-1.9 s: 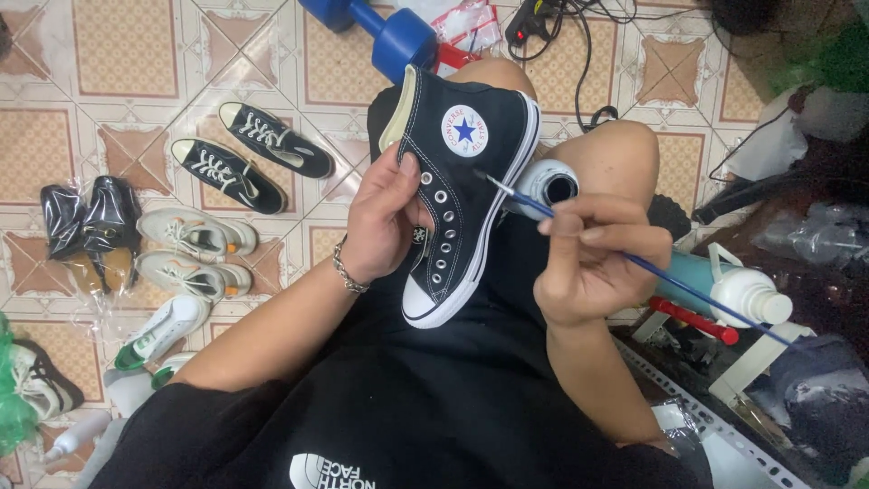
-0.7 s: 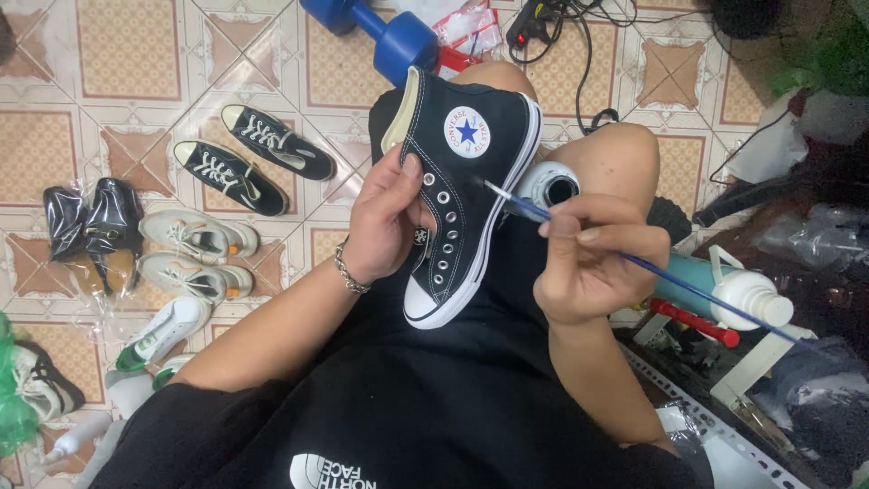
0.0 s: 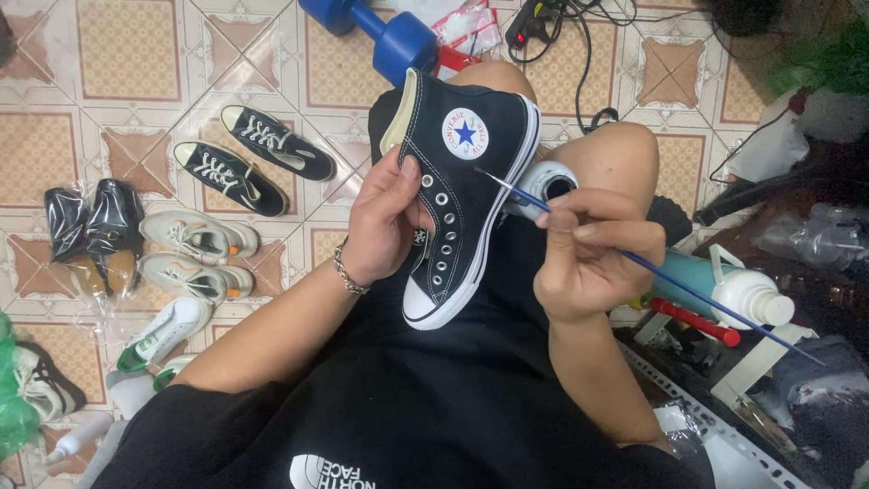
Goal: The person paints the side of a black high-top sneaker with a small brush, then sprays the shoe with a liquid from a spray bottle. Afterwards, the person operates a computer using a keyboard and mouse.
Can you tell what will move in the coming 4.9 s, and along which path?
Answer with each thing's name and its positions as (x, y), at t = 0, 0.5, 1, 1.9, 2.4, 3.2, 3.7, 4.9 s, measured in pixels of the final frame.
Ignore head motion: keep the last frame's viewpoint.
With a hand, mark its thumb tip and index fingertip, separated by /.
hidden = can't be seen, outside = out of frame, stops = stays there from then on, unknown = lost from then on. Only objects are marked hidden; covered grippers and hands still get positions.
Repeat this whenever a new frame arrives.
black high-top sneaker: (462, 193) (460, 194) (449, 183) (447, 179) (425, 188) (289, 87) (321, 96) (352, 87)
thin blue paintbrush: (631, 255) (635, 261) (796, 249) (665, 232) (785, 226) hidden hidden (583, 223)
white bottle cap: hidden hidden hidden hidden outside hidden hidden (574, 183)
left hand: (408, 157)/(436, 167) (408, 156)/(433, 166) (389, 155)/(410, 167) (372, 147)/(405, 139) (367, 153)/(387, 137) (246, 57)/(239, 57) (293, 73)/(299, 84) (556, 223)/(564, 160)
right hand: (557, 194)/(573, 224) (561, 196)/(577, 228) (806, 235)/(791, 226) (625, 204)/(672, 165) (822, 184)/(791, 155) unknown

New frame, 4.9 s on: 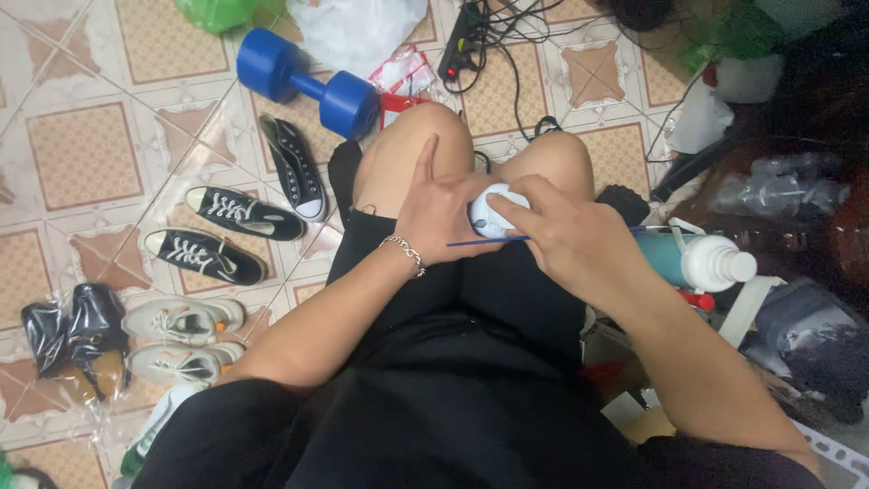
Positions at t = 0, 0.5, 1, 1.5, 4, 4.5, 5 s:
thin blue paintbrush: (523, 238) (513, 242) (543, 208) (550, 159) hidden hidden hidden
white paint bottle: (494, 215) (491, 212) (521, 201) (515, 149) hidden hidden hidden
white bottle cap: (502, 206) (498, 206) (538, 193) (539, 134) hidden hidden hidden
left hand: (507, 240)/(500, 183) (511, 235)/(504, 185) (540, 218)/(526, 174) (516, 178)/(517, 133) (354, 25)/(352, 26) (287, 148)/(284, 155) (300, 152)/(288, 161)
right hand: (513, 226)/(496, 204) (497, 224)/(511, 191) (524, 197)/(561, 192) (539, 160)/(543, 127) unknown

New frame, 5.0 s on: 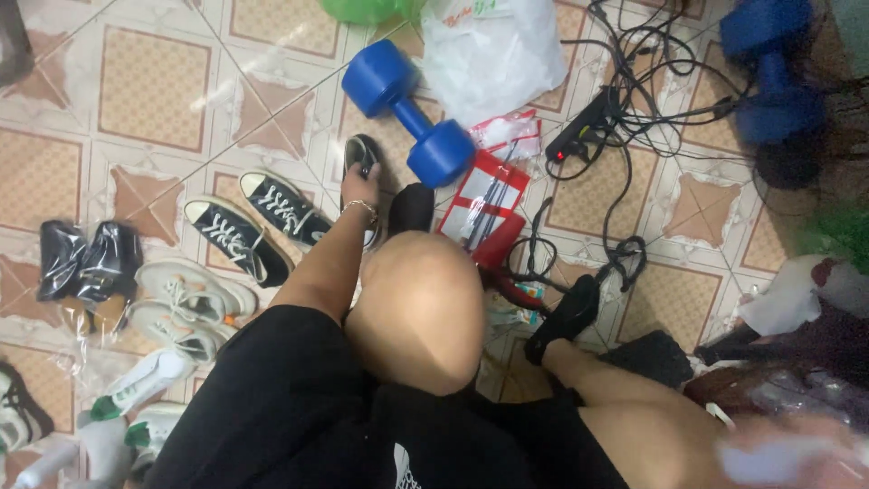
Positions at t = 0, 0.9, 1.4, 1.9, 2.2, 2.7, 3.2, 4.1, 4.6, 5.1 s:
black high-top sneaker: (361, 170) (662, 140) (720, 198) (752, 218) (762, 227) (792, 248) (817, 270) (559, 70) (311, 123) (333, 173)
small translucent spray bottle: hidden (737, 302) (716, 275) (711, 273) (735, 269) (728, 270) (710, 273) (789, 293) (754, 283) (749, 271)
left hand: (376, 164)/(359, 165) (610, 76)/(629, 54) (677, 125)/(701, 129) (691, 143)/(720, 146) (695, 150)/(722, 154) (707, 157)/(737, 158) (717, 168)/(738, 177) (445, 7)/outside (273, 103)/(281, 90) (335, 148)/(329, 135)

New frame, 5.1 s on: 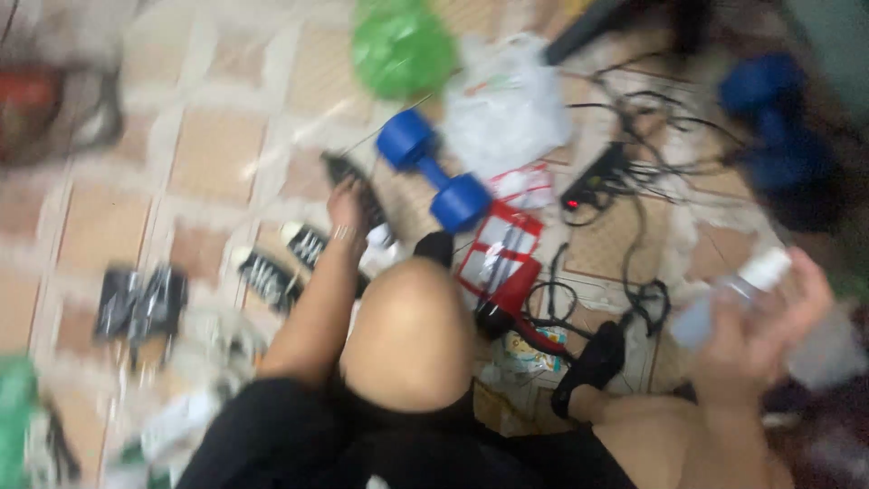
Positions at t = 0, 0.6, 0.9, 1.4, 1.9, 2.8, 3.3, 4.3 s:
black high-top sneaker: (356, 197) (416, 311) hidden hidden hidden hidden hidden hidden
small translucent spray bottle: (726, 302) (640, 287) (606, 255) (604, 247) (620, 262) (610, 255) (598, 248) outside
left hand: (359, 180)/(356, 169) (617, 323)/(643, 295) (629, 303)/(628, 284) (630, 302)/(630, 283) (641, 314)/(645, 298) (633, 304)/(636, 287) (628, 287)/(624, 270) outside
right hand: (723, 294)/(789, 266) (658, 361)/(780, 316) outside outside outside outside outside outside

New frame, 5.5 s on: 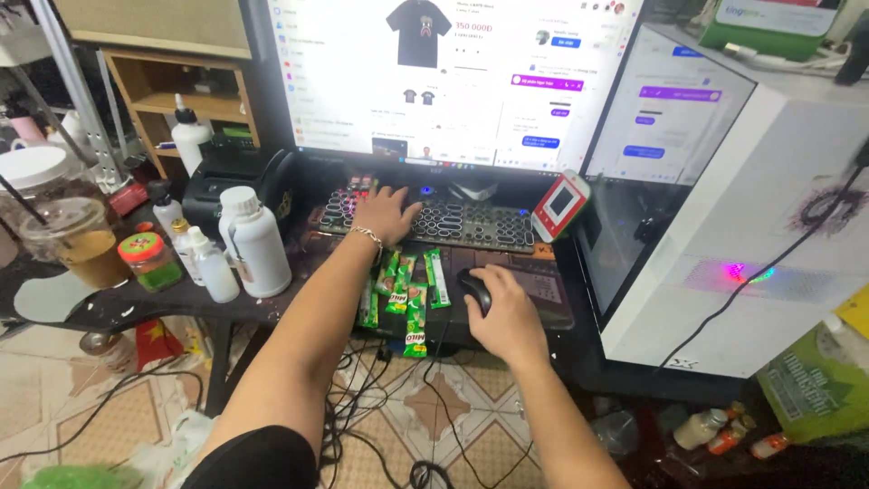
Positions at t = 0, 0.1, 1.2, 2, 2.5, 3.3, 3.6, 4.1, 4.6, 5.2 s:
left hand: (420, 205)/(407, 193) (421, 207)/(410, 194) (353, 233)/(343, 216) (365, 240)/(367, 224) stops

